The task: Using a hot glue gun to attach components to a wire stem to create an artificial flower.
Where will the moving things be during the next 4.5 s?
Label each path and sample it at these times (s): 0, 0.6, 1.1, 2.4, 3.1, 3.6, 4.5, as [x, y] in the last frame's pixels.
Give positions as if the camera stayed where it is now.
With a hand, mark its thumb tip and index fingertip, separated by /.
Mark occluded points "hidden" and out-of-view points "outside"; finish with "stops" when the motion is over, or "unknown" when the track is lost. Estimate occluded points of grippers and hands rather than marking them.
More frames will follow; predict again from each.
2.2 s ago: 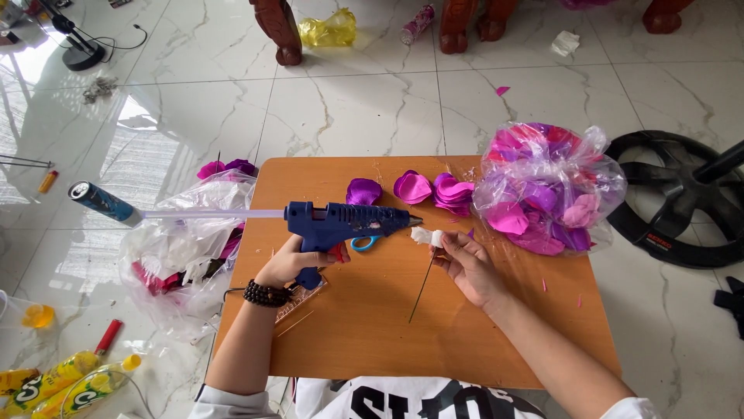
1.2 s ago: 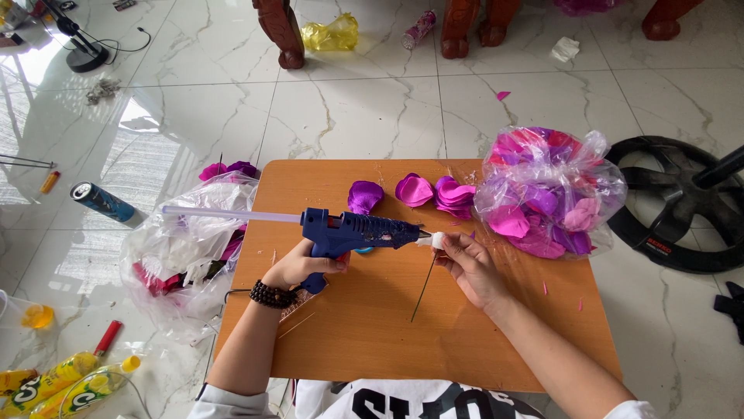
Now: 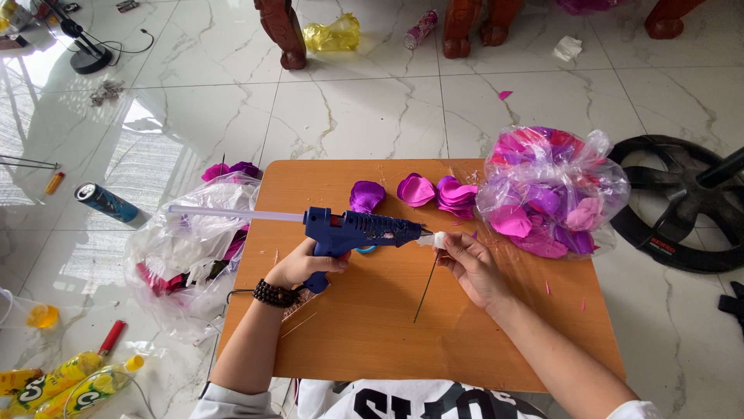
blue hot glue gun: [350, 230] [353, 235] [352, 234] [353, 235] [359, 241] [354, 235] [363, 243]
left hand: [350, 267]/[351, 254] [351, 271]/[355, 249] [353, 270]/[355, 249] [353, 270]/[357, 247] [360, 275]/[365, 249] [358, 269]/[364, 246] [373, 275]/[366, 263]

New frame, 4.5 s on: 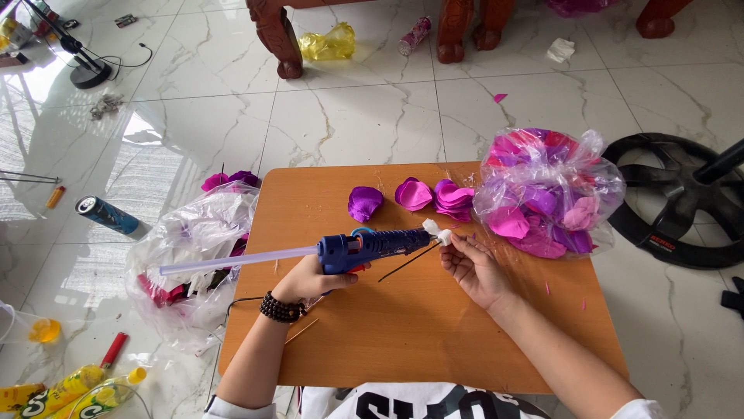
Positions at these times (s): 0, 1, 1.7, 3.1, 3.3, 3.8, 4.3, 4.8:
blue hot glue gun: [360, 248] [300, 219] [301, 225] stops
green wire stem with white bud: [443, 236] [443, 239] [454, 249] [432, 256] [429, 255] stops
left hand: [371, 279]/[364, 268] [281, 250]/[278, 219] [343, 248]/[352, 202] [417, 256]/[420, 259] [413, 255]/[416, 260] [419, 263]/[422, 263] [419, 262]/[421, 261] [419, 266]/[420, 268]
right hand: [454, 237]/[450, 240] [456, 238]/[451, 240] [470, 248]/[457, 239] [445, 254]/[434, 248] [439, 257]/[429, 248] [440, 258]/[432, 252] [437, 259]/[430, 252] [432, 261]/[427, 254]

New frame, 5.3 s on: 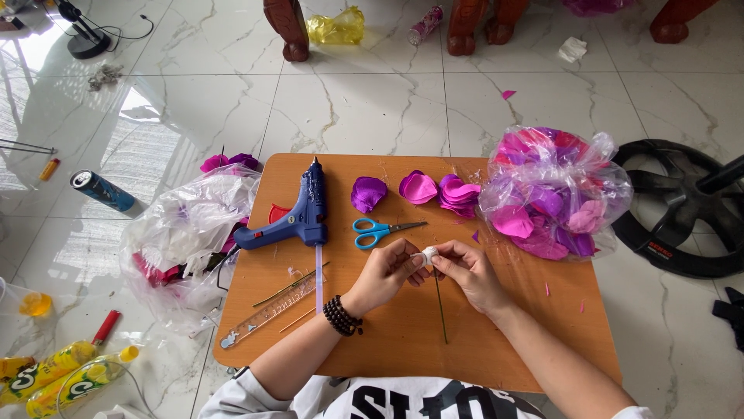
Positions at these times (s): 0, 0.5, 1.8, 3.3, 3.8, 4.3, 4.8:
green wire stem with white bud: [429, 255] [430, 255] [445, 258] [433, 255] stops
left hand: [421, 258]/[422, 261] [420, 259]/[424, 261] [423, 275]/[435, 251] [424, 263]/[416, 263] [421, 259]/[420, 265] stops
right hand: [432, 256]/[429, 251] [432, 260]/[430, 256] [449, 264]/[445, 246] [438, 261]/[437, 249] [439, 256]/[437, 249] [434, 257]/[435, 254] [432, 261]/[432, 254]

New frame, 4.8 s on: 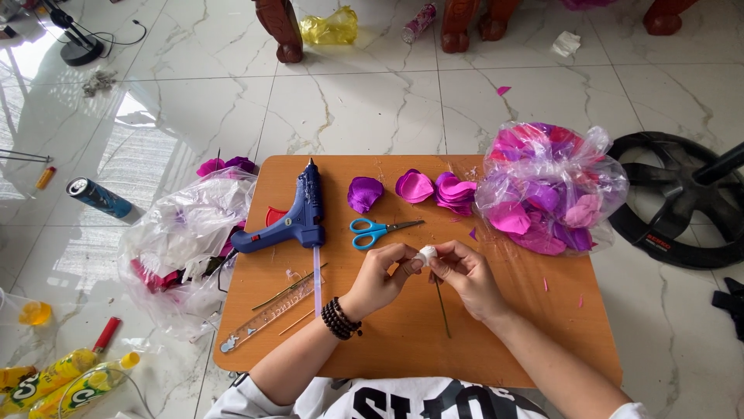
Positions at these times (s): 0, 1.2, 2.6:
green wire stem with white bud: [427, 254] [422, 284] [423, 263]
left hand: [421, 259]/[420, 265] [427, 282]/[430, 274] [418, 265]/[434, 256]
right hand: [429, 260]/[429, 253] [427, 276]/[419, 268] [434, 267]/[421, 262]

